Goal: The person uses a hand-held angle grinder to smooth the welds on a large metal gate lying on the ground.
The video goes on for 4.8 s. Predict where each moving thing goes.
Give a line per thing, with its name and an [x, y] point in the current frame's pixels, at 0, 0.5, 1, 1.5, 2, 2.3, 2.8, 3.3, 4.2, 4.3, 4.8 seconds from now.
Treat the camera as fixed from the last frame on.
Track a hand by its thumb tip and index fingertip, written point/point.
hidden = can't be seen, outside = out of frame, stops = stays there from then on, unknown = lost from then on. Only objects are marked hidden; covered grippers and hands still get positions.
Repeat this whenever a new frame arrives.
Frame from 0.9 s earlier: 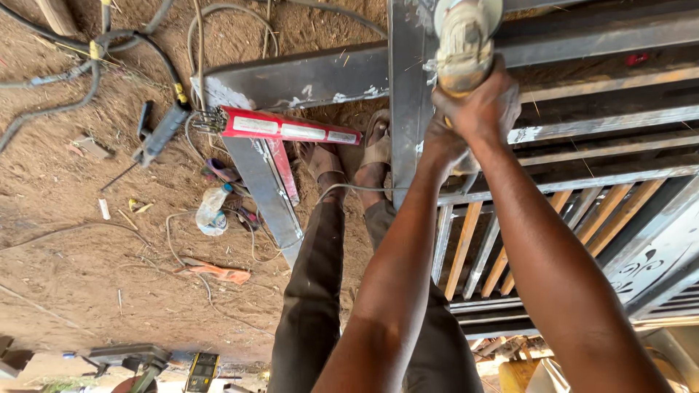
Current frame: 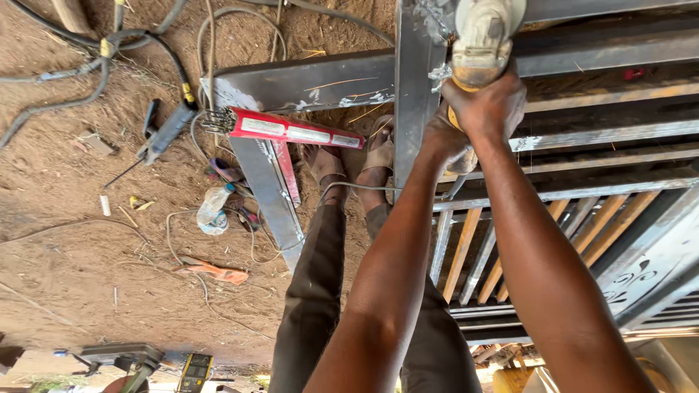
yellow and grey angle grinder: [477, 68] [453, 73] [462, 73] [467, 63] [440, 67] [432, 55] [431, 58] [435, 49] [394, 84] [401, 77] [387, 106]
left hand: [482, 124]/[464, 98] [486, 131]/[465, 100] [482, 130]/[465, 103] [474, 127]/[453, 102] [471, 120]/[447, 94] [467, 114]/[443, 89] [465, 113]/[430, 82] [456, 102]/[427, 71] [421, 136]/[374, 115] [419, 139]/[377, 127] [412, 161]/[382, 129]
right hand: [444, 84]/[484, 60] [431, 88]/[472, 58] [433, 95]/[476, 67] [433, 82]/[482, 56] [417, 84]/[462, 50] [412, 75]/[454, 44] [409, 76]/[455, 44] [403, 62]/[449, 42] [371, 83]/[400, 82] [371, 86]/[395, 83] [359, 102]/[385, 92]

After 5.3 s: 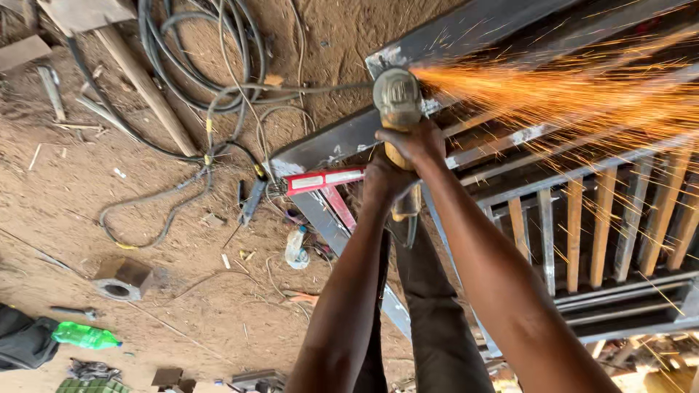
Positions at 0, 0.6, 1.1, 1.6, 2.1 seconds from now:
yellow and grey angle grinder: [401, 128] [410, 137] [409, 130] [407, 144] [412, 133]
left hand: [426, 176]/[395, 155] [433, 184]/[408, 164] [428, 180]/[399, 155] [424, 183]/[397, 160] [428, 184]/[401, 167]

